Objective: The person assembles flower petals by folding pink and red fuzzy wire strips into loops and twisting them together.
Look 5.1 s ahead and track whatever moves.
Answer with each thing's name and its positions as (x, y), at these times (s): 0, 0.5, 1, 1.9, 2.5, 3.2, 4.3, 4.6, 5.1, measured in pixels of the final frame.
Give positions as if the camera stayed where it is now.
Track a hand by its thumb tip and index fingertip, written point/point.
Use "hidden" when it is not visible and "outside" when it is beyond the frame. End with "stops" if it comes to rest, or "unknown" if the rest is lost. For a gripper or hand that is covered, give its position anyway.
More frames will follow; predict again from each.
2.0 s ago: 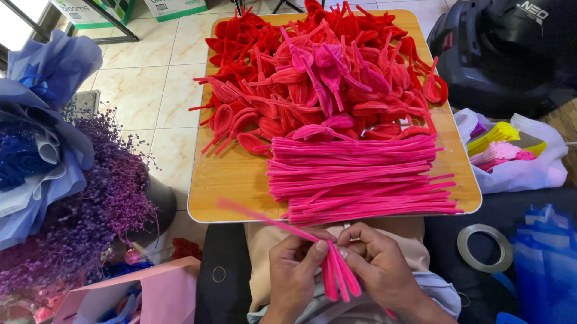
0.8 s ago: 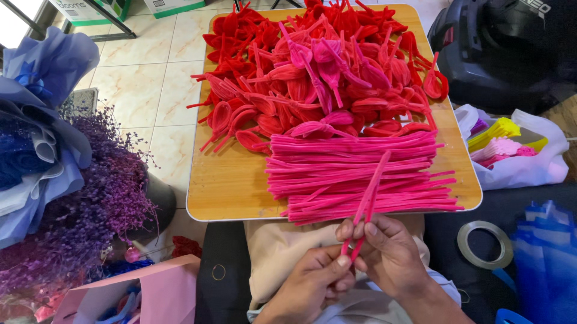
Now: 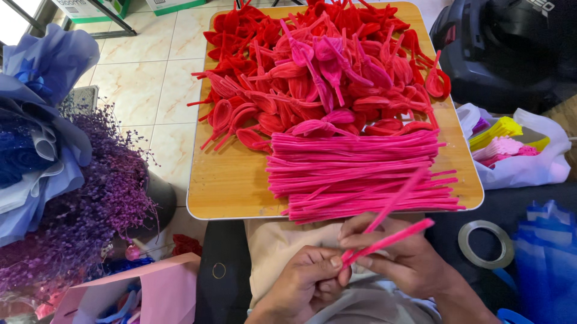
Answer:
pink fuzzy wire petal: (347, 259) (349, 263) (348, 240) (336, 252) (311, 238) (334, 254) stops
left hand: (345, 261)/(344, 282) (347, 266)/(344, 285) (343, 247)/(343, 241) (344, 254)/(339, 263) (307, 223)/(311, 218) (332, 252)/(340, 238) (338, 249)/(331, 255) (337, 248)/(335, 245) (333, 252)/(337, 242)
right hand: (358, 261)/(345, 244) (352, 265)/(346, 263) (346, 239)/(355, 248) (339, 250)/(339, 250) (341, 272)/(340, 271) (345, 248)/(344, 256) (342, 252)/(335, 263) (332, 261)/(326, 258) (335, 258)/(335, 265)

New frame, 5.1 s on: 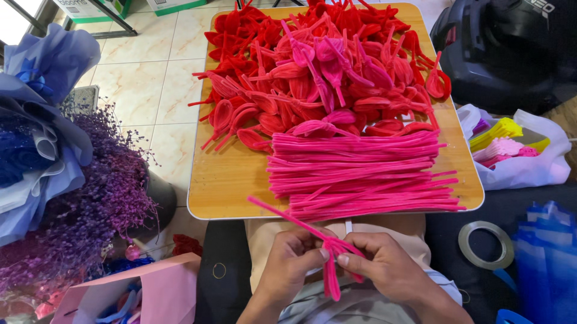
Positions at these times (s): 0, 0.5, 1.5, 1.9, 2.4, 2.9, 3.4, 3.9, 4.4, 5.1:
pink fuzzy wire petal: (333, 255) (333, 255) (332, 254) (332, 258) (331, 253) (332, 241) (336, 235) (338, 246) (340, 246) (329, 249)
left hand: (333, 252)/(337, 242) (332, 251)/(323, 265) (333, 242)/(331, 242) (335, 248)/(327, 258) (333, 237)/(330, 246) (326, 228)/(323, 237) (318, 225)/(316, 229) (321, 242)/(321, 240) (340, 248)/(330, 260) (328, 236)/(328, 253)
right hand: (335, 258)/(334, 265) (338, 259)/(334, 264) (332, 255)/(337, 270) (335, 260)/(349, 276) (327, 258)/(324, 274) (330, 252)/(334, 277) (341, 248)/(345, 272) (343, 260)/(356, 284) (338, 257)/(348, 275) (333, 263)/(349, 284)

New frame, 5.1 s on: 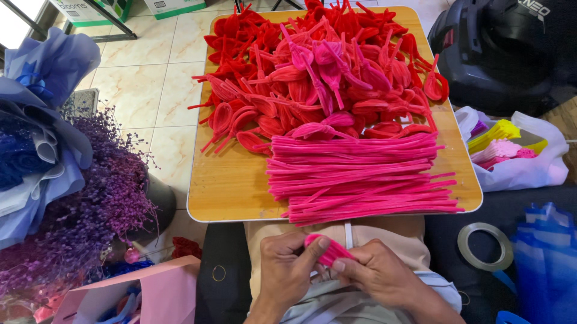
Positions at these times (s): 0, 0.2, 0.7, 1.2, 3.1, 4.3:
pink fuzzy wire petal: (329, 251) (329, 248) (331, 265) (343, 265) (408, 278) (325, 231)
left hand: (328, 238)/(328, 256) (323, 231)/(327, 253) (336, 269)/(335, 277) (339, 271)/(322, 280) (407, 283)/(403, 284) (332, 233)/(322, 247)
right hand: (333, 265)/(349, 286) (340, 258)/(339, 277) (331, 272)/(361, 286) (344, 275)/(363, 284) (467, 301)/(469, 296) (393, 274)/(378, 241)

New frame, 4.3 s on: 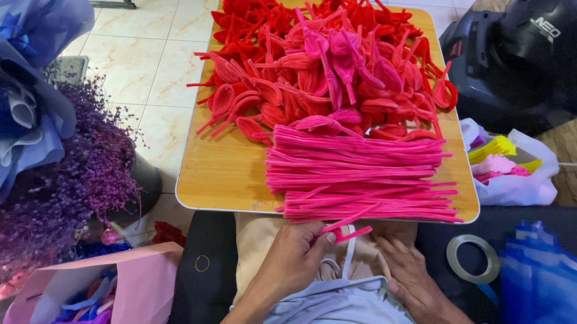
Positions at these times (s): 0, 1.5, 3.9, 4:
pink fuzzy wire petal: (325, 233) (333, 254) (327, 238) (329, 249)
left hand: (331, 236)/(321, 251) (339, 254)/(328, 269) unknown
right hand: (391, 280)/(377, 244) (347, 265)/(342, 259) (357, 249)/(352, 242) (358, 252)/(353, 246)

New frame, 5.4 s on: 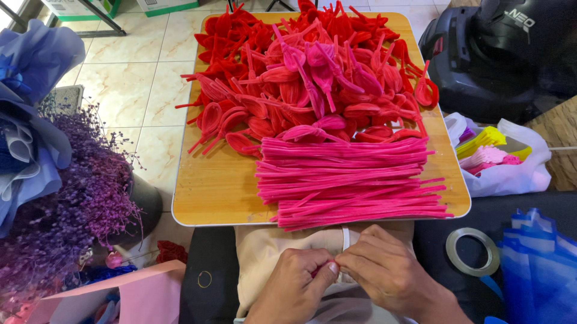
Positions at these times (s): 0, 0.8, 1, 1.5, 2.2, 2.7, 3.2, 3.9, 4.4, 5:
pink fuzzy wire petal: (330, 265) (336, 267) (331, 257) (345, 271) (326, 254) (342, 270) (329, 283) (340, 291) (332, 256) (332, 259)
left hand: (335, 263)/(323, 282) (340, 273)/(336, 279) (327, 260)/(325, 269) (334, 286)/(331, 287) (319, 255)/(324, 253) (328, 278)/(324, 283) (337, 284)/(326, 294) (351, 298)/(325, 307) (329, 260)/(333, 248) (336, 262)/(340, 262)
right hand: (336, 264)/(336, 258) (343, 255)/(350, 259) (332, 278)/(339, 282) (347, 264)/(349, 266) (331, 272)/(329, 269) (341, 264)/(346, 265) (366, 254)/(362, 242) (342, 273)/(341, 275) (339, 265)/(339, 271) (345, 254)/(345, 246)

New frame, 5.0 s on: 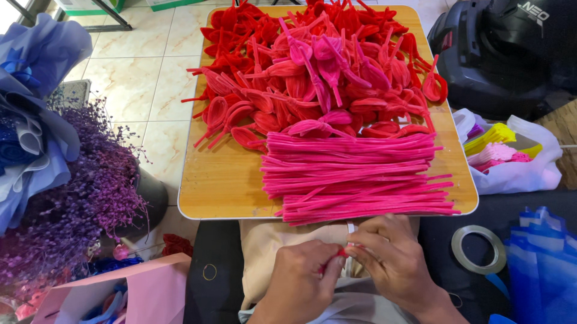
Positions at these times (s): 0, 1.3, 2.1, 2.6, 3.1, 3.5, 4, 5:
pink fuzzy wire petal: (338, 255) (334, 270) (337, 244) (334, 243) (342, 243) (340, 238) (339, 245) (336, 252)
left hand: (342, 258)/(345, 257) (342, 272)/(338, 276) (338, 243)/(341, 243) (340, 229)/(331, 243) (335, 250)/(347, 249) (339, 244)/(341, 243) (337, 249)/(329, 266) (336, 242)/(340, 245)
right hand: (351, 249)/(351, 242) (345, 270)/(348, 275) (339, 249)/(340, 264) (338, 251)/(342, 269) (344, 247)/(341, 247) (343, 241)/(344, 246) (342, 239)/(342, 233) (341, 234)/(339, 231)

